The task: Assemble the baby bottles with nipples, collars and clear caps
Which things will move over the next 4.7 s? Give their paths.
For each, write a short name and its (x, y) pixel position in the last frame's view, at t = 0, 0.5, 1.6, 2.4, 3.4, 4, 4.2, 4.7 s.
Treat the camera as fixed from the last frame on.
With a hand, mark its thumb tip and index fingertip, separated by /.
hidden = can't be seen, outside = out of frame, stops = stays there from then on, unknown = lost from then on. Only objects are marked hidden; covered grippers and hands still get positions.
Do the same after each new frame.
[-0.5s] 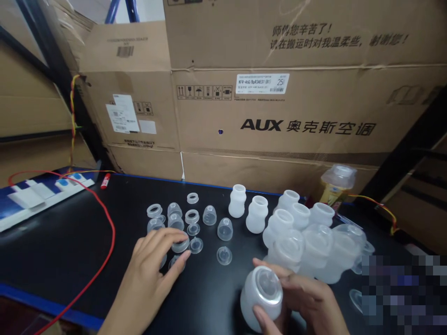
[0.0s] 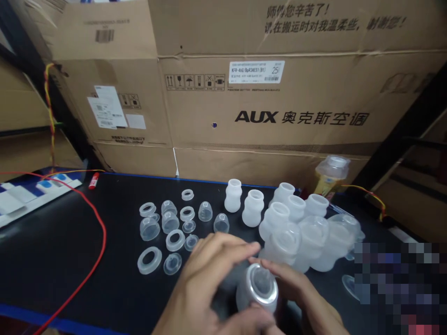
clear silicone nipple: hidden (227, 252) (223, 270) stops
translucent screw collar: (175, 240) (175, 240) (177, 241) (271, 294) (271, 297) (269, 291) (270, 293) (274, 289)
left hand: (260, 296)/(253, 246) (233, 253)/(238, 248) (183, 236)/(181, 242) (272, 304)/(271, 285) (273, 307)/(272, 274) (270, 289)/(263, 283) (270, 287)/(260, 289) (268, 275)/(261, 295)

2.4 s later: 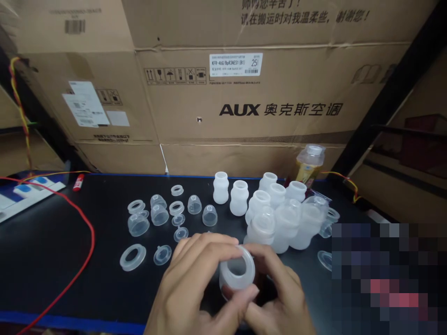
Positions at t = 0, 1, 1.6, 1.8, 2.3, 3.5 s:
translucent screw collar: (237, 267) (238, 270) (238, 267) (239, 268) (241, 263) (237, 277)
left hand: (246, 279)/(243, 262) (248, 281)/(245, 253) (246, 267)/(238, 261) (247, 266)/(235, 267) (245, 256)/(236, 272) (243, 290)/(220, 228)
right hand: (231, 286)/(234, 258) (223, 289)/(235, 270) (220, 289)/(238, 270) (217, 290)/(239, 270) (233, 278)/(250, 282) (216, 300)/(247, 293)

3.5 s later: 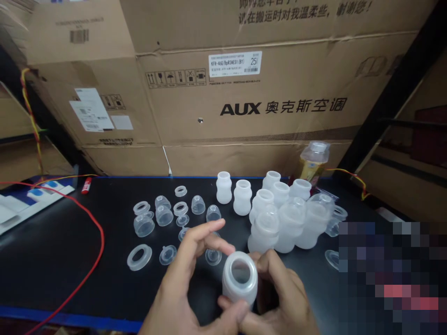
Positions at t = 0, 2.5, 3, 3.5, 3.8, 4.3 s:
frosted baby bottle: (240, 285) hidden hidden (247, 273) stops
clear silicone nipple: (213, 256) (213, 256) (213, 254) (205, 245) (223, 253) (240, 258)
translucent screw collar: (240, 274) hidden hidden (250, 263) (245, 261) (246, 265)
left hand: (248, 288)/(223, 226) (221, 275)/(217, 243) (208, 253)/(208, 252) (197, 240)/(198, 251) (220, 252)/(214, 260) (242, 256)/(249, 260)

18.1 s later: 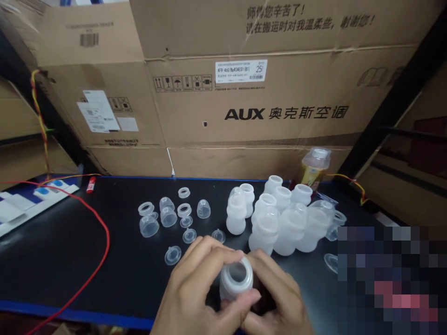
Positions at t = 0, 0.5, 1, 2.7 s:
left hand: (241, 284)/(243, 265) (244, 285)/(233, 239) (259, 294)/(234, 230) (243, 317)/(230, 246)

